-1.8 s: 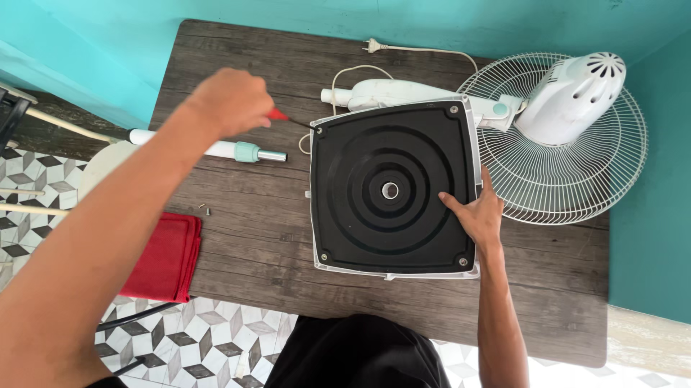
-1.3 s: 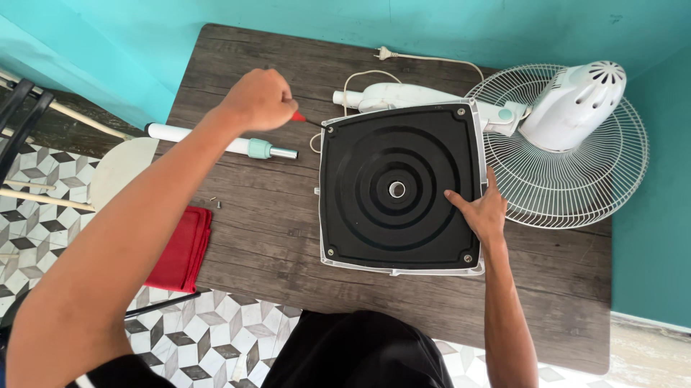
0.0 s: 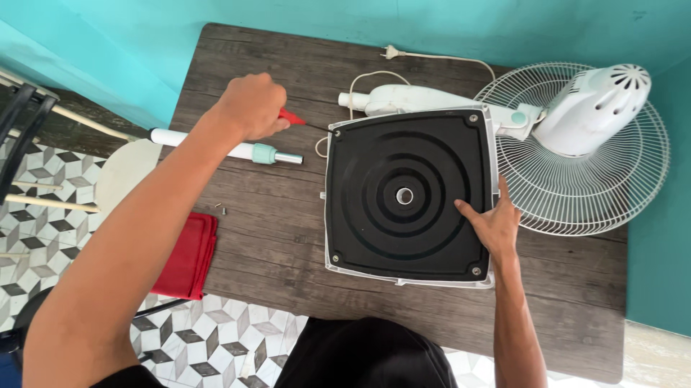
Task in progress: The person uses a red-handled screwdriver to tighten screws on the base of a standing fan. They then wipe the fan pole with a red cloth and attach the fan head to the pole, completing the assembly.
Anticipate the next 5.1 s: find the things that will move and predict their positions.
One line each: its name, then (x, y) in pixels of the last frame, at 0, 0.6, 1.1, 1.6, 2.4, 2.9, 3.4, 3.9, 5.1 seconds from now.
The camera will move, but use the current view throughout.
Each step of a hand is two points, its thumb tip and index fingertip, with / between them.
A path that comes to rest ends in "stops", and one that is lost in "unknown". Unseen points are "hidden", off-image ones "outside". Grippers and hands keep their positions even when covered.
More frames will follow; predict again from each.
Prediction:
red-handled screwdriver: (294, 119) (301, 111) (307, 105) (295, 114) (324, 127) (315, 112) (323, 115) (317, 111) (300, 116)
left hand: (285, 125)/(270, 111) (301, 121)/(301, 126) (299, 98)/(305, 80) (287, 118)/(258, 112) (310, 124)/(307, 119) (324, 104)/(303, 106) (311, 106)/(304, 106) (307, 96)/(306, 94) (296, 117)/(274, 103)

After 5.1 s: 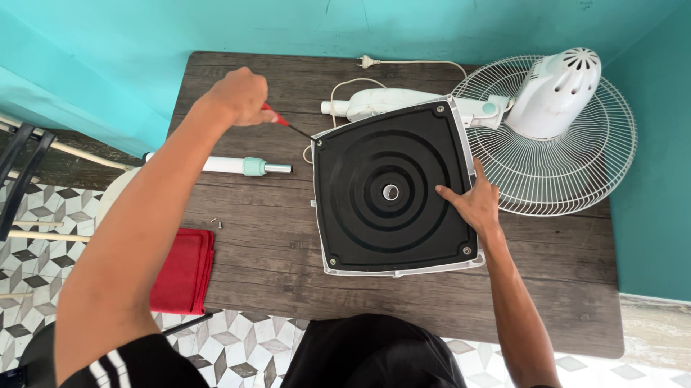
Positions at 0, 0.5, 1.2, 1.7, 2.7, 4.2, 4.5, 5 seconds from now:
red-handled screwdriver: (280, 120) (284, 126) (278, 134) (313, 131) (283, 126) hidden (305, 132) (278, 119)
left hand: (276, 121)/(253, 110) (283, 134)/(259, 129) (275, 136)/(250, 144) (308, 114)/(310, 114) (276, 128)/(253, 131) (308, 127)/(312, 126) (294, 122)/(298, 109) (266, 120)/(256, 102)

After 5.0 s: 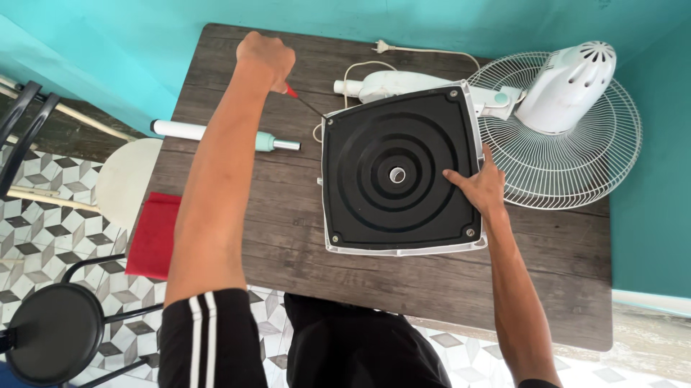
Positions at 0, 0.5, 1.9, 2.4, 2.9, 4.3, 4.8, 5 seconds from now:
red-handled screwdriver: (293, 93) (299, 92) (268, 207) (242, 220) stops
square white fan base with black underside: (397, 175) (398, 176) (396, 179) (399, 178) (400, 179) (404, 189) (380, 167) (373, 178)
left hand: (281, 93)/(273, 74) (288, 74)/(285, 75) (263, 225)/(255, 219) (246, 239)/(235, 234) (264, 227)/(247, 220) (322, 159)/(330, 164) (273, 156)/(288, 152) (265, 174)/(269, 162)
right hand: (446, 176)/(487, 145) (446, 176)/(484, 147) (445, 187)/(490, 161) (449, 188)/(494, 163) (451, 189)/(488, 165) (468, 180)/(476, 164) (455, 192)/(478, 152) (445, 197)/(457, 174)

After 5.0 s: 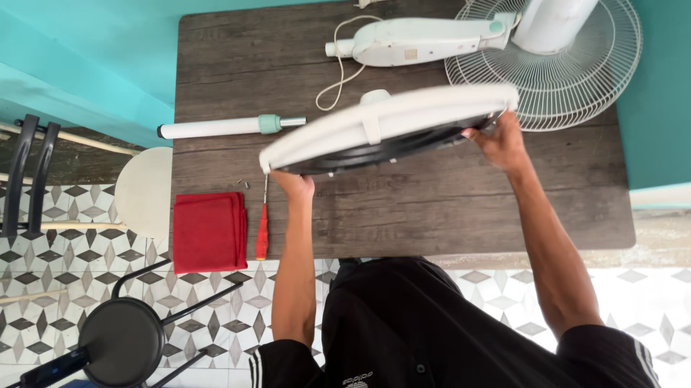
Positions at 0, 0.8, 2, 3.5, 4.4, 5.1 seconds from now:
square white fan base with black underside: (387, 129) (396, 183) (389, 156) (396, 151) (393, 149) (384, 147)
left hand: (279, 149)/(280, 138) (309, 172)/(321, 180) (318, 157)/(319, 165) (331, 151)/(321, 148) (321, 157)/(317, 154) (285, 182)/(282, 179)
right hand: (461, 131)/(470, 104) (477, 182)/(479, 155) (455, 148)/(464, 137) (444, 146)/(467, 133) (442, 142)/(463, 131) (356, 139)/(363, 121)

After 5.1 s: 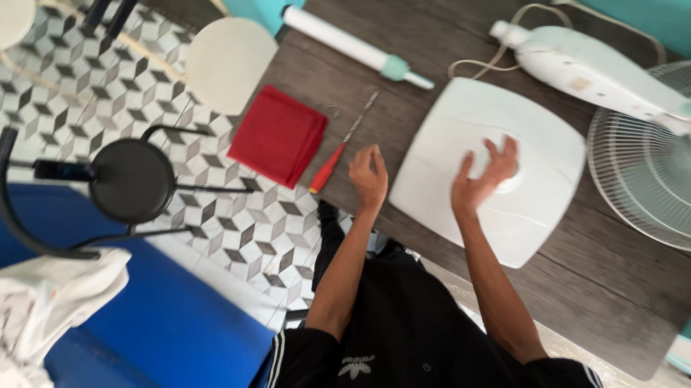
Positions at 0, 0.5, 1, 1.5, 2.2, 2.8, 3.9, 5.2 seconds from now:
red cloth: (278, 136) (287, 136) (250, 118) (301, 82) (472, 120) (487, 113) (471, 152) (607, 195)
white fan pole with mint collar: (356, 48) (356, 48) (356, 48) (356, 48) (366, 60) (358, 43) (409, 155) (513, 224)
left hand: (377, 151)/(376, 147) (265, 153)/(242, 168) (239, 120)/(233, 121) (279, 81)/(277, 71) (366, 72)/(370, 47) (370, 47)/(362, 28) (386, 175)/(410, 141) (491, 256)/(512, 205)
right hand: (472, 153)/(493, 140) (311, 151)/(311, 134) (241, 160)/(238, 113) (308, 101)/(306, 102) (491, 125)/(492, 111) (511, 119)/(508, 106) (480, 157)/(470, 141) (615, 216)/(608, 187)

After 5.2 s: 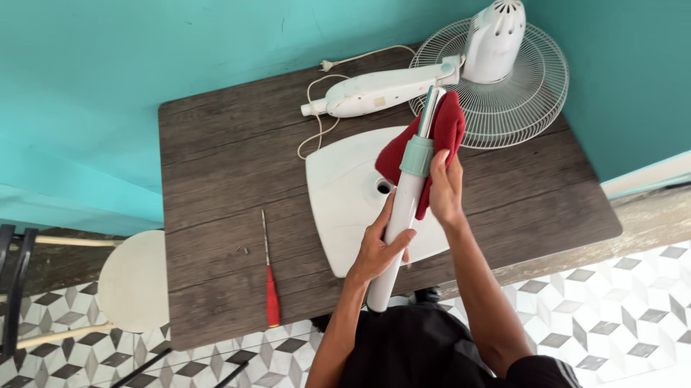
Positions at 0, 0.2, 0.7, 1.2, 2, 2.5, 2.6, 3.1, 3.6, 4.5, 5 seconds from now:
red cloth: (437, 138) (465, 101) (466, 93) (470, 102) (451, 95) (437, 82) (430, 103) (434, 99) (455, 89) (457, 129) (467, 106)
white fan pole with mint collar: (406, 202) (421, 202) (420, 202) (432, 209) (413, 195) (407, 201) (401, 194) (409, 200) (418, 207) (420, 206) (432, 192)
left hand: (413, 234)/(396, 190) (428, 230)/(410, 189) (421, 223)/(403, 187) (431, 233)/(416, 194) (417, 222)/(398, 186) (408, 222)/(391, 186) (403, 220)/(385, 186) (410, 221)/(391, 186) (417, 231)/(400, 195) (423, 225)/(406, 188) (428, 214)/(416, 179)
right hand: (444, 148)/(428, 135) (474, 116)/(451, 107) (456, 129)/(451, 86) (457, 143)/(471, 92) (434, 150)/(419, 110) (433, 130)/(413, 92) (421, 150)/(400, 115) (435, 136)/(436, 89) (457, 128)/(455, 82) (454, 153)/(441, 120) (469, 139)/(464, 99)

